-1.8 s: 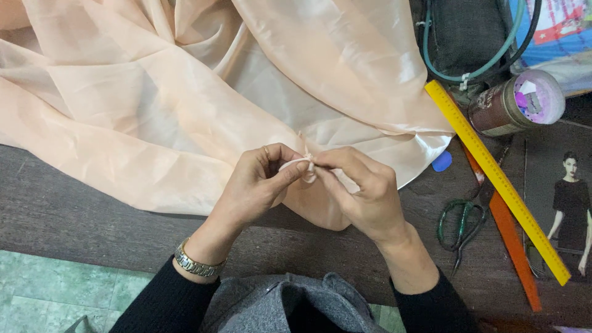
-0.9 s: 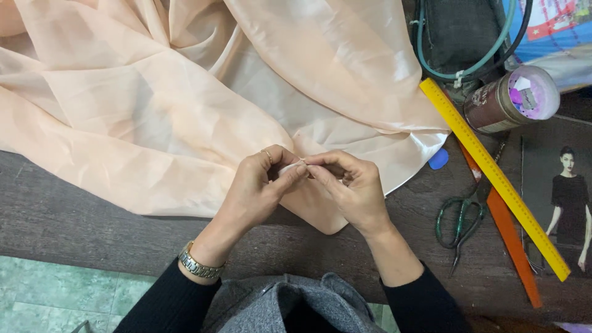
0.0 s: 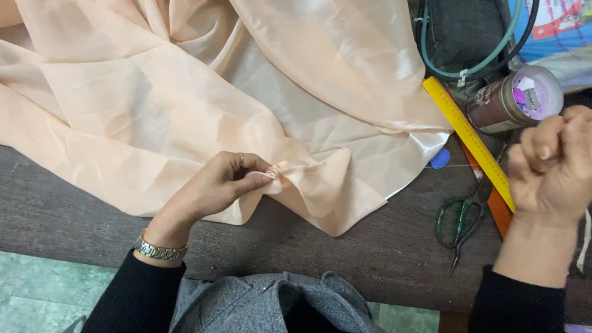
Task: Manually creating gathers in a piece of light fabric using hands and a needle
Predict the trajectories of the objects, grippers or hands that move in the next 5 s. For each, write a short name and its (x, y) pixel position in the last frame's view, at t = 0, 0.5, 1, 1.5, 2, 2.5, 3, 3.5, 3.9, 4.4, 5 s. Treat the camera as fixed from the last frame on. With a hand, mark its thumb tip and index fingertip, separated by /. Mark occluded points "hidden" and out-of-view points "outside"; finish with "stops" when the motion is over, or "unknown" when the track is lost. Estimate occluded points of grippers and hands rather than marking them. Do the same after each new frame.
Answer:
sheer peach fabric: (215, 115) (212, 110) (222, 106) (218, 104) (213, 103) (213, 104) (217, 104) (218, 104) (224, 104) stops
left hand: (270, 179)/(279, 178) (256, 168)/(261, 177) (243, 179)/(250, 184) (244, 174)/(249, 184) (233, 189)/(237, 187) (315, 155)/(309, 154) (334, 164)/(333, 160) (336, 167)/(333, 162) (350, 163)/(348, 152) (352, 164)/(349, 163) (303, 159)/(302, 162)
right hand: (580, 119)/(567, 121) outside outside outside outside (377, 152)/(369, 145) (360, 155)/(362, 137) (364, 151)/(361, 138) (358, 157)/(359, 153) (379, 148)/(380, 145) (448, 141)/(452, 141)

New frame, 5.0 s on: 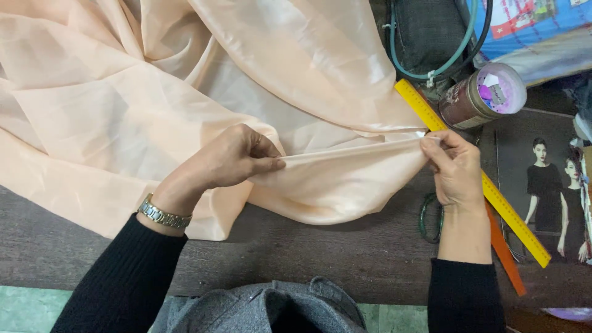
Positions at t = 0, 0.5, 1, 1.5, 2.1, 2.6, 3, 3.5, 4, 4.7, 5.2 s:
sheer peach fabric: (196, 117) (197, 116) (199, 116) (198, 116) (198, 117) (198, 116) (206, 116) (218, 115) stops
sewing needle with thread: hidden hidden hidden hidden (313, 177) (318, 184) (368, 179) (387, 168) (391, 169) (391, 170) (385, 174)
left hand: (280, 168)/(280, 170) (273, 168)/(271, 173) (286, 163)/(271, 177) (287, 169)/(287, 173) (287, 172)/(287, 175) (296, 187)/(292, 174) (288, 184)/(286, 175) (300, 194)/(301, 156) (302, 182)/(303, 172) (298, 183)/(286, 181) (292, 178)/(279, 180)
right hand: (419, 139)/(423, 140) (437, 139)/(440, 141) (376, 151)/(379, 115) (330, 170)/(322, 159) (321, 179)/(321, 179) (328, 182)/(326, 184) (377, 178)/(375, 178) (397, 169)/(398, 166) (403, 172)/(402, 167) (400, 172)/(401, 168) (395, 173)/(395, 171)

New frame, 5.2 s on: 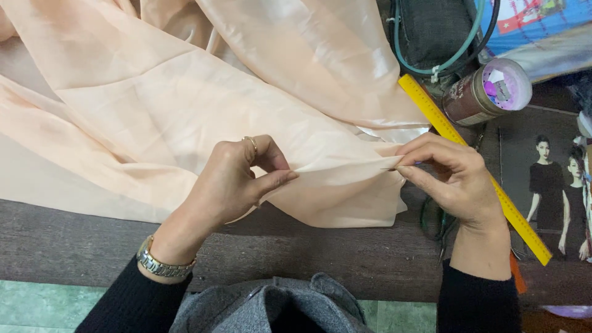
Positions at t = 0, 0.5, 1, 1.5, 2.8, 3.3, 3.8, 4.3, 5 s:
left hand: (295, 174)/(282, 176) (302, 177)/(303, 163) (305, 177)/(304, 164) (294, 176)/(291, 179) (306, 181)/(314, 165) (310, 184)/(315, 166) (310, 183)/(314, 168) (317, 193)/(315, 174) (306, 181)/(307, 180)
right hand: (399, 169)/(400, 168) (398, 170)/(398, 167) (398, 170)/(399, 168) (393, 173)/(394, 172) (374, 190)/(370, 189) (373, 188)/(371, 187) (375, 187)/(373, 186) (376, 186)/(374, 187) (354, 174)/(356, 179)

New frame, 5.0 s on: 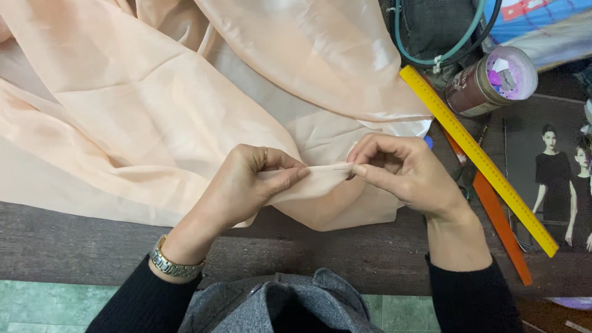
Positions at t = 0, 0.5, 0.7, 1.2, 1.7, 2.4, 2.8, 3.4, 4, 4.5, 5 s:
left hand: (305, 176)/(307, 175) (304, 173)/(305, 173) (307, 174)/(308, 175) (301, 175)/(303, 172) (310, 176)/(312, 175) (304, 174)/(305, 171) (321, 175)/(326, 173) (309, 173)/(312, 170) (306, 172)/(306, 167) (307, 170)/(305, 168) (313, 171)/(320, 169)
right hand: (353, 168)/(356, 174) (352, 169)/(355, 172) (347, 167)/(347, 167) (345, 176)/(338, 173) (339, 185)/(339, 180) (350, 158)/(359, 158) (339, 165)/(345, 165) (341, 157)/(353, 156) (347, 154)/(357, 153) (345, 154)/(354, 156) (334, 161)/(342, 164)

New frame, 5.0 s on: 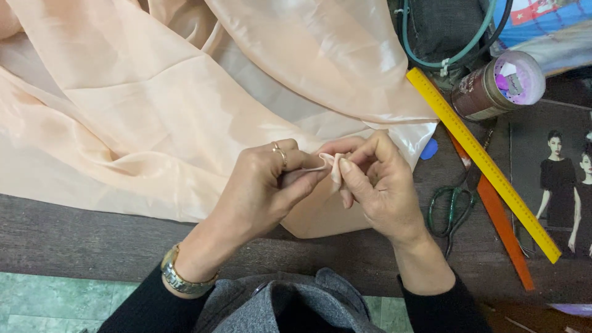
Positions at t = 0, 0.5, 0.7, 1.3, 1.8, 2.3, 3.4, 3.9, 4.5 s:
left hand: (319, 172)/(327, 169) (311, 175)/(316, 170) (323, 181)/(328, 175) (307, 177)/(310, 175) (301, 180)/(288, 176) (300, 174)/(296, 161) (279, 163)/(272, 169) (284, 162)/(280, 139) (294, 179)/(283, 148)
right hand: (340, 162)/(349, 166) (350, 157)/(358, 161) (338, 165)/(344, 167) (350, 158)/(359, 158) (360, 155)/(369, 154) (378, 156)/(389, 155) (401, 152)/(411, 153) (406, 154)/(415, 156) (412, 155)/(419, 155)

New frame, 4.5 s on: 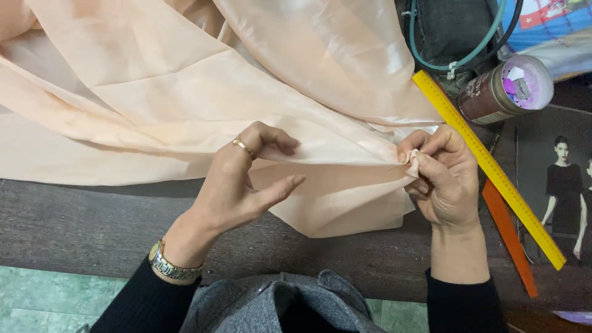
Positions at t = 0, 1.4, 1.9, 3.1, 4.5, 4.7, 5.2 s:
left hand: (301, 179)/(290, 148) (295, 158)/(299, 140) (296, 157)/(296, 150) (305, 169)/(308, 158) (309, 171)/(318, 160) (316, 173)/(316, 168) (330, 176)/(322, 178)
right hand: (420, 158)/(426, 157) (420, 159)/(428, 161) (421, 159)/(427, 159) (417, 159)/(426, 162) (397, 159)/(405, 163) (390, 160)/(402, 164) (371, 164)/(384, 166)

